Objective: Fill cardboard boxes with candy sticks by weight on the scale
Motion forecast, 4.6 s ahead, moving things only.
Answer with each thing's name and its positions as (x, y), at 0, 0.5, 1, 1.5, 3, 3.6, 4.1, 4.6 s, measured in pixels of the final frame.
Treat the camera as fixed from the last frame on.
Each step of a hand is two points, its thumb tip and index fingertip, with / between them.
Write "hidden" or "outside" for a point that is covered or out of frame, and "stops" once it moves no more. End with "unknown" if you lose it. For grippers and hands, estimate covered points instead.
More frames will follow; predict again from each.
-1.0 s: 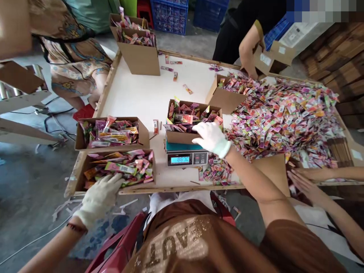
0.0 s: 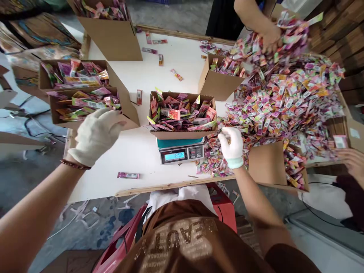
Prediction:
cardboard box of candy sticks: (182, 115) (182, 115) (182, 115) (182, 115) (98, 145) (83, 122) (87, 122) (87, 122)
cardboard box of candy sticks: (277, 165) (277, 165) (277, 165) (277, 165) (272, 165) (180, 118) stops
bunch of wrapped candy sticks: hidden hidden (229, 98) (250, 129) hidden hidden hidden hidden
right hand: (217, 135)/(217, 130) (176, 114)/(169, 118) (227, 105)/(222, 98) (255, 130)/(252, 124) (273, 169)/(276, 168) (193, 135)/(189, 130) (215, 146)/(226, 138) (224, 146)/(225, 145)

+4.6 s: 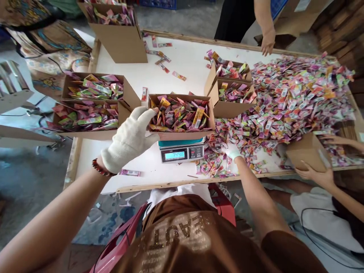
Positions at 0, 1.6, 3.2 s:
purple wrapped candy stick: (130, 173) (152, 172) hidden
left hand: (157, 132)/(158, 113) (151, 173)/(151, 173) (181, 119)/(179, 119)
right hand: (224, 147)/(225, 146) (207, 159)/(210, 160) (235, 123)/(242, 111)

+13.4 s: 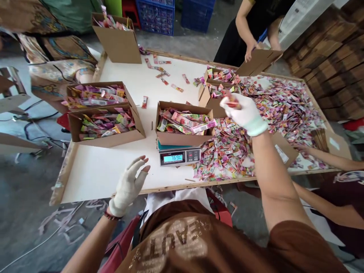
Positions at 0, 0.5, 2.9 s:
cardboard box of candy sticks: (216, 99) (216, 99) (184, 121)
left hand: (148, 166)/(148, 161) (186, 110)/(188, 111) unknown

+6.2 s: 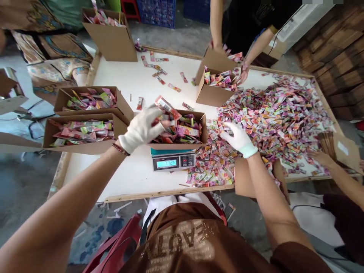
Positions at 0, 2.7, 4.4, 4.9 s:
cardboard box of candy sticks: (259, 176) (175, 132) (179, 132) hidden
left hand: (169, 123)/(165, 114) (122, 179)/(118, 172) unknown

